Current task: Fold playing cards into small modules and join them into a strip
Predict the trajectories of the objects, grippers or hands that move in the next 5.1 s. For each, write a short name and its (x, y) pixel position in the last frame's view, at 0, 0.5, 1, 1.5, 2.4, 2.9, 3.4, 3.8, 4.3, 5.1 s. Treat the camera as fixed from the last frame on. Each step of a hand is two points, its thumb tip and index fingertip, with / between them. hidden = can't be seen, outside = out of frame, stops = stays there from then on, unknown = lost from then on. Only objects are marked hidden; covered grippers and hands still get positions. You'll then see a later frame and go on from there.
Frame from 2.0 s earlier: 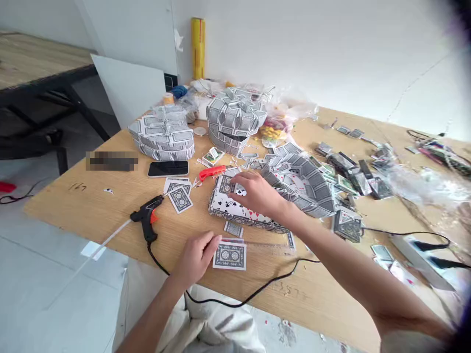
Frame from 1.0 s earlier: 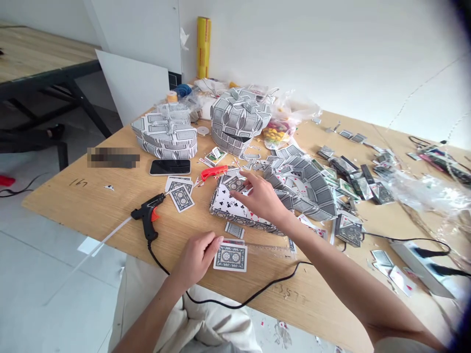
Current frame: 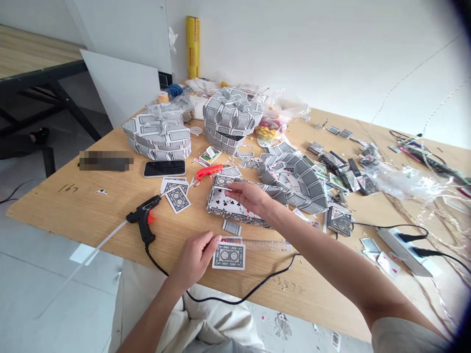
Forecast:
folded grey card module: (225, 185) (224, 185) (224, 185) (223, 184) (223, 183) (224, 184) (223, 184) (223, 183) (223, 183) (236, 195)
right hand: (225, 186)/(230, 183) (225, 187)/(231, 185) (225, 188)/(231, 186) (224, 186)/(230, 185) (224, 187)/(230, 185) (224, 187)/(229, 185) (224, 187)/(228, 185) (223, 187)/(228, 184) (224, 187)/(227, 184) (236, 199)/(244, 205)

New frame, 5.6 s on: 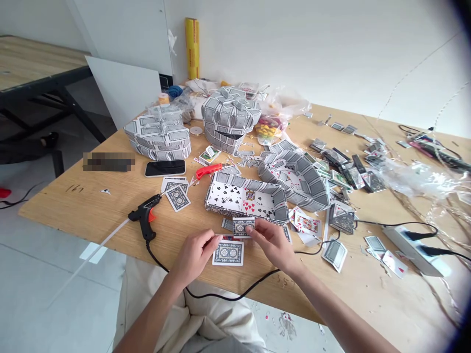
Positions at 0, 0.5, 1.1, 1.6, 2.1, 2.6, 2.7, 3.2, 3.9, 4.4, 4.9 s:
folded grey card module: (244, 227) (235, 216) (231, 218) stops
grey-backed playing card with red printed face: (228, 253) (232, 247) (234, 238) (260, 234) (261, 236) (260, 234) (262, 235) (267, 237) (258, 236) (260, 241) (251, 235)
grey-backed playing card with red printed face: (229, 238) (229, 238) (229, 238) (238, 240) (229, 241) (204, 221) (202, 220) (202, 220) (199, 221) (194, 223) (238, 237)
clear plastic ruler: (249, 240) (241, 237) hidden hidden hidden (249, 240) (249, 240) (251, 244) (239, 245) (239, 245) hidden
left hand: (219, 236)/(210, 250) (219, 236)/(215, 248) (217, 234)/(215, 245) (226, 253)/(225, 234) (217, 248)/(213, 238) (202, 229)/(198, 221) (223, 238)/(221, 234) (236, 251)/(242, 245) (202, 229)/(194, 216) (199, 225)/(186, 216) (221, 241)/(233, 238)
right hand: (246, 226)/(255, 240) (241, 214)/(248, 230) (244, 231)/(239, 234) (265, 234)/(266, 230) (265, 236)/(263, 230) (263, 235)/(260, 228) (265, 231)/(261, 227) (269, 228)/(265, 228) (262, 241)/(257, 232) (264, 244)/(261, 241) (259, 240)/(254, 241)

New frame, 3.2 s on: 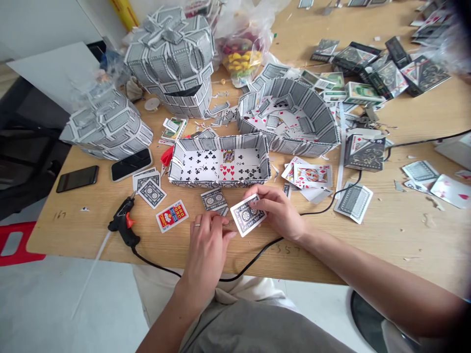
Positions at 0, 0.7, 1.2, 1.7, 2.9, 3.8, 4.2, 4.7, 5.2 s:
grey-backed playing card with red printed face: (248, 214) (233, 217) (235, 225) (225, 219) (225, 214) (228, 229) (229, 215) (233, 210) (232, 203)
grey-backed playing card with red printed face: (171, 216) (171, 216) (171, 218) (203, 229) (218, 225) (225, 222) (226, 225) (219, 231) (228, 229)
clear plastic ruler: (233, 226) (211, 235) (211, 235) hidden hidden hidden hidden hidden hidden
left hand: (225, 232)/(228, 225) (178, 223)/(169, 211) (177, 218)/(164, 212) (189, 236)/(199, 231) (213, 226)/(205, 217) (209, 242)/(212, 226) (213, 225)/(209, 215) (210, 219)/(213, 210) (222, 226)/(217, 214)
right hand: (248, 203)/(246, 202) (236, 224)/(234, 211) (237, 228)/(238, 223) (235, 223)/(231, 223) (231, 231)/(233, 218) (231, 226)/(229, 217) (231, 230)/(228, 218) (237, 219)/(229, 202) (231, 225)/(225, 213)

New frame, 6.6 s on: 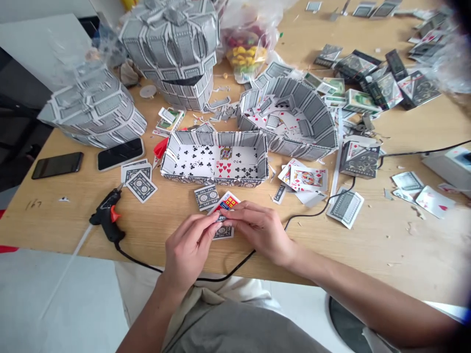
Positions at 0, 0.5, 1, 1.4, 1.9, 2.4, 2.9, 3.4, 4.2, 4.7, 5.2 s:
grey-backed playing card with red printed face: (227, 205) (226, 206) (224, 207) (226, 205) (225, 207) (227, 209) (225, 211) (226, 215) (227, 214) (222, 234) (242, 266)
grey-backed playing card with red printed face: (223, 227) (222, 228) (223, 227) (218, 231) (217, 233) (219, 240) (200, 233) (199, 231) (215, 223) (213, 235) (232, 272)
left hand: (216, 224)/(221, 216) (215, 224)/(221, 218) (216, 223)/(219, 220) (216, 224)/(215, 220) (217, 221)/(214, 226) (217, 223)/(214, 238) (192, 217)/(192, 230) (188, 215)/(192, 220) (208, 214)/(209, 213) (200, 233)/(207, 236) (204, 250)/(222, 259)
right hand: (227, 223)/(216, 214) (227, 222)/(216, 218) (228, 219)/(219, 219) (224, 223)/(220, 221) (222, 224)/(221, 227) (221, 230)/(223, 235) (230, 210)/(229, 206) (228, 214)/(228, 195) (228, 216)/(225, 219) (231, 221)/(221, 227) (230, 259)/(219, 245)

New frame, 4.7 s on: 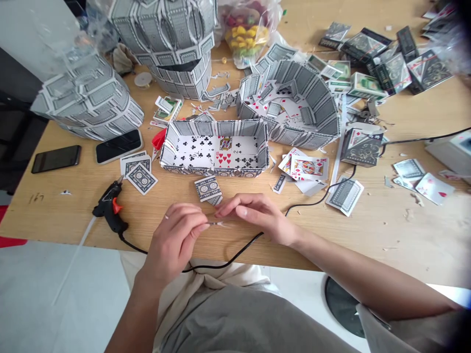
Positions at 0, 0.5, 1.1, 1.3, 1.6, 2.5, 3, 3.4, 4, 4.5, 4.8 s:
grey-backed playing card with red printed face: (223, 223) (242, 252) (229, 230) (227, 238) (225, 231) (225, 230) (223, 226) (222, 223) (217, 222) stops
grey-backed playing card with red printed face: (214, 224) (233, 257) (219, 221) (219, 228) (219, 219) (221, 216) (218, 214) (218, 209) (211, 208) (212, 207) (213, 204)
left hand: (201, 222)/(209, 224) (206, 237)/(224, 245) (208, 217)/(209, 226) (212, 218)/(211, 228) (211, 213)/(212, 212) (211, 208)/(212, 213) (206, 208)/(209, 205) (213, 212)/(197, 200) (206, 210)/(189, 202) (207, 210)/(189, 202) (204, 214)/(202, 211)
right hand: (232, 210)/(222, 216) (231, 245)/(220, 233) (224, 218)/(225, 211) (223, 213)/(221, 219) (225, 207)/(224, 210) (229, 201)/(233, 210) (225, 218)/(224, 207) (226, 211)/(229, 197) (224, 213)/(224, 212) stops

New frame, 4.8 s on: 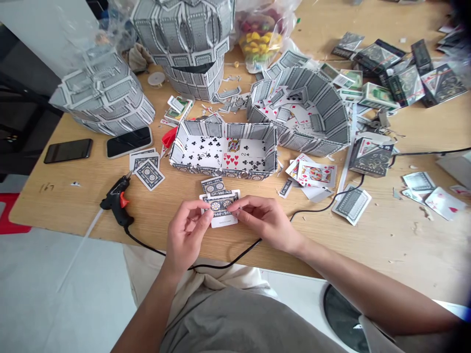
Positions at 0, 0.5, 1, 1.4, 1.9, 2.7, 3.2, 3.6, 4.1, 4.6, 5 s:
grey-backed playing card with red printed face: (224, 220) (224, 221) (227, 220) (225, 217) (224, 215) (224, 211) (225, 220) (225, 217) (225, 208) (225, 220) (222, 220)
grey-backed playing card with red printed face: (219, 204) (219, 205) (219, 206) (220, 205) (220, 204) (222, 203) (223, 217) (223, 216) (224, 207) (224, 220) (222, 220)
left hand: (211, 213)/(208, 210) (219, 226)/(223, 220) (219, 228)/(222, 225) (220, 221)/(218, 219) (220, 215)/(209, 218) (220, 215)/(207, 205) (228, 223)/(222, 218) (226, 224)/(221, 220) (223, 215)/(224, 222) (221, 219)/(215, 226) (218, 215)/(211, 224)
right hand: (233, 211)/(227, 212) (231, 213)/(226, 211) (232, 214)/(226, 211) (231, 214)/(227, 212) (233, 214)/(224, 210) (232, 218)/(239, 215) (238, 222)/(255, 223) (234, 229)/(252, 214) (231, 222)/(236, 199) (230, 224)/(234, 220) (231, 226)/(229, 218)

